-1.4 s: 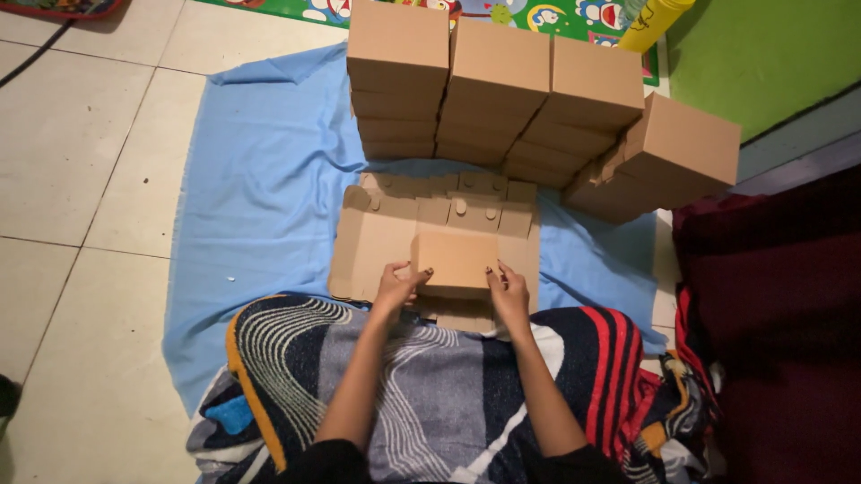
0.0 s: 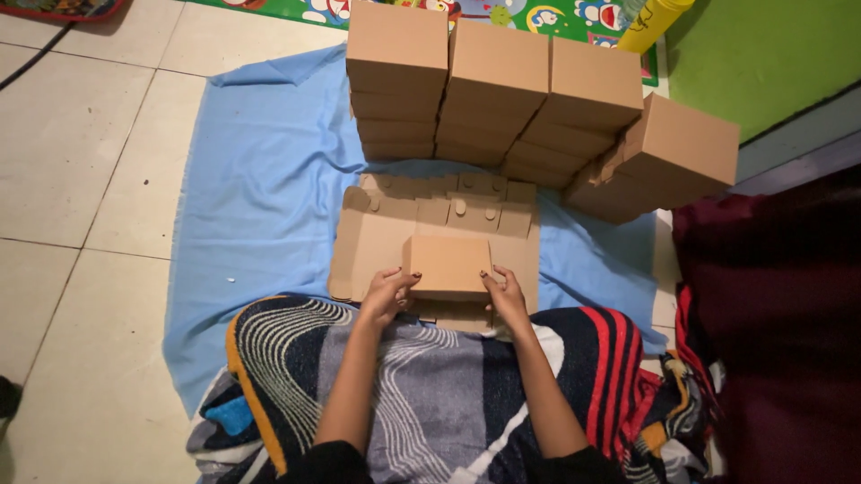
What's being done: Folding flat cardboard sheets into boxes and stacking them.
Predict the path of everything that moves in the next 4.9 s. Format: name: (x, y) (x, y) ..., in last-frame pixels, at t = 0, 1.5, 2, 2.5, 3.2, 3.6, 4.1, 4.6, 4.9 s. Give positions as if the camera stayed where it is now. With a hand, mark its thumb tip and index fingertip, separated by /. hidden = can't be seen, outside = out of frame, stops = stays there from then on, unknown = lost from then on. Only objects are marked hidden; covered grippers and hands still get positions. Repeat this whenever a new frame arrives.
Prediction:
folded brown cardboard box: (448, 268) (442, 245) (447, 259) (445, 260) (444, 264) (442, 267) (441, 269) (440, 271) (436, 276)
left hand: (416, 277)/(397, 269) (406, 247)/(393, 252) (406, 257)/(392, 256) (409, 263)/(391, 259) (401, 255)/(389, 248) (398, 262)/(390, 250) (406, 254)/(393, 253) (408, 267)/(389, 261) (407, 271)/(389, 273)

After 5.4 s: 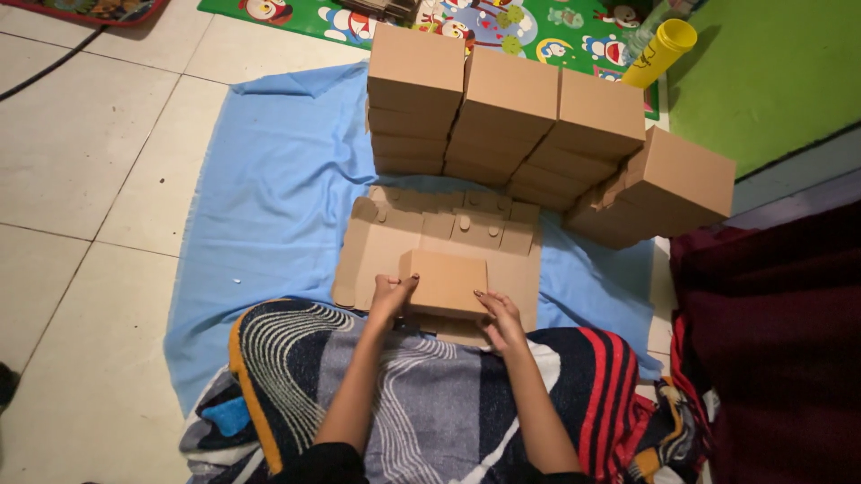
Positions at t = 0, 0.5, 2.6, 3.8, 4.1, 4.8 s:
folded brown cardboard box: (444, 285) (445, 282) (451, 267) (487, 274) (500, 269) (783, 192)
left hand: (415, 276)/(397, 280) (418, 280)/(395, 276) (439, 266)/(404, 258) (453, 269)/(453, 258) (460, 280)/(458, 254) (421, 266)/(428, 253)
right hand: (478, 294)/(488, 288) (475, 292)/(487, 287) outside (517, 285)/(535, 281) (521, 284)/(538, 284) (816, 241)/(826, 226)

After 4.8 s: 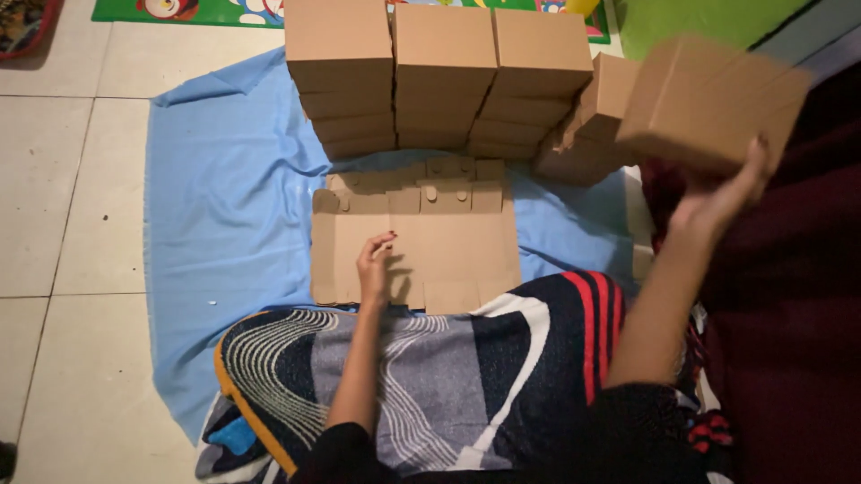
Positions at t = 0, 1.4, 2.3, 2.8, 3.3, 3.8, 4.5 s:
folded brown cardboard box: (713, 105) (665, 67) stops
die-cut cardboard box sheet: (414, 245) (414, 245) (414, 245) (412, 243) (451, 198) (598, 205) (462, 240)
left hand: (388, 253)/(393, 239) (358, 271)/(311, 265) (358, 267)/(326, 258) (342, 251)/(335, 242) (286, 256)/(288, 254) (371, 243)/(374, 236) (417, 266)/(413, 255)
right hand: (756, 148)/(765, 130) (434, 306)/(433, 271) (434, 291)/(424, 285) (455, 273)/(444, 269) (528, 209)/(525, 201) (660, 269)/(646, 298) (422, 338)/(415, 304)

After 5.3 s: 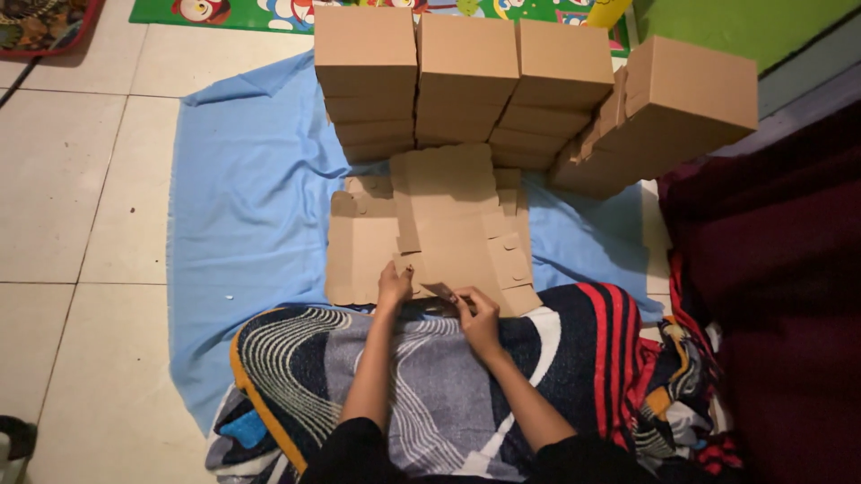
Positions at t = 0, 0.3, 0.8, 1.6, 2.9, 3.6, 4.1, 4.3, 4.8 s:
die-cut cardboard box sheet: (456, 231) (456, 227) (457, 223) (458, 222) (457, 221) (441, 231) (432, 230) (432, 229) (424, 229)
left hand: (412, 268)/(401, 261) (420, 283)/(411, 287) (425, 288)/(420, 290) (421, 281)/(416, 290) (432, 276)/(414, 272) (389, 277)/(389, 265) (471, 297)/(459, 271) (475, 300)/(469, 302) (453, 281)/(454, 278)
right hand: (454, 297)/(451, 300) (447, 292)/(447, 295) (443, 290)/(441, 290) (438, 295)/(430, 280) (451, 301)/(437, 294) (500, 268)/(494, 269) (481, 278)/(482, 275) (477, 281)/(480, 281) (464, 287)/(467, 289)

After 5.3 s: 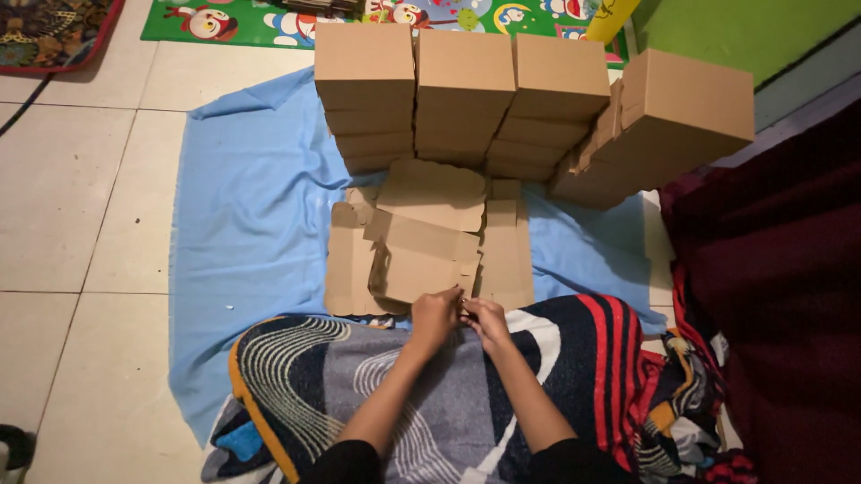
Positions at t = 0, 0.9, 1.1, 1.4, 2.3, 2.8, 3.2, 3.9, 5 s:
die-cut cardboard box sheet: (426, 242) (425, 241) (427, 241) (429, 242) (430, 241) (429, 241) (429, 239) (431, 247) (409, 264)
left hand: (455, 302)/(463, 292) (448, 304)/(457, 300) (447, 304)/(457, 298) (447, 303)/(457, 296) (454, 305)/(456, 301) (450, 302)/(456, 298) (452, 306)/(452, 300) (450, 291)/(446, 298) (449, 267)/(444, 232)
right hand: (463, 304)/(466, 301) (463, 299)/(464, 298) (469, 301)/(467, 297) (470, 305)/(469, 299) (466, 304)/(467, 298) (464, 302)/(466, 297) (466, 304)/(465, 296) (452, 307)/(472, 270) (436, 333)/(448, 282)

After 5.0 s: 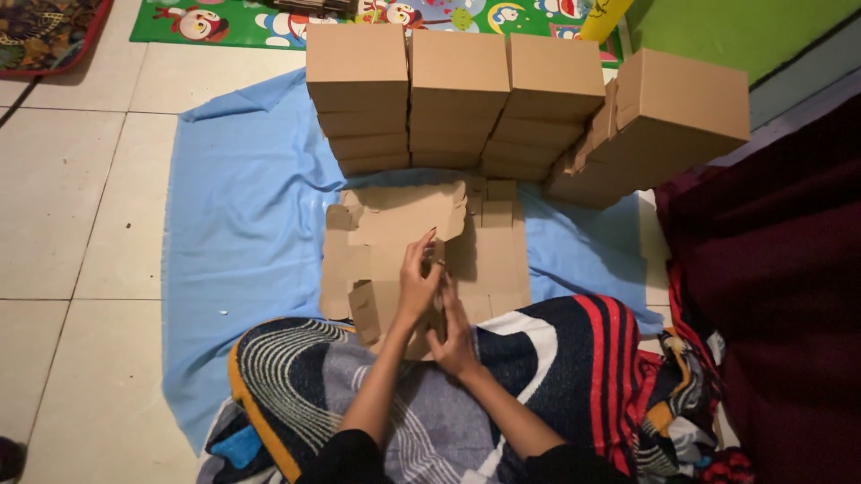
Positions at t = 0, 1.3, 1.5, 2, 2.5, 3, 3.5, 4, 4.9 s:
die-cut cardboard box sheet: (401, 265) (426, 266) (425, 267) (424, 267) (420, 267) (429, 268) (471, 254) (457, 257) (497, 268)
left hand: (441, 267)/(436, 232) (450, 302)/(452, 296) (449, 301)/(453, 294) (448, 300)/(454, 295) (445, 300)/(449, 293) (453, 304)/(454, 303) (405, 266)/(408, 270) (409, 274)/(408, 288) (452, 313)/(445, 307)
right hand: (430, 333)/(440, 282) (469, 290)/(467, 289) (467, 289)/(470, 287) (459, 289)/(463, 290) (465, 291)/(467, 287) (456, 287)/(460, 287) (491, 283)/(501, 295) (494, 286)/(502, 282) (444, 304)/(455, 292)

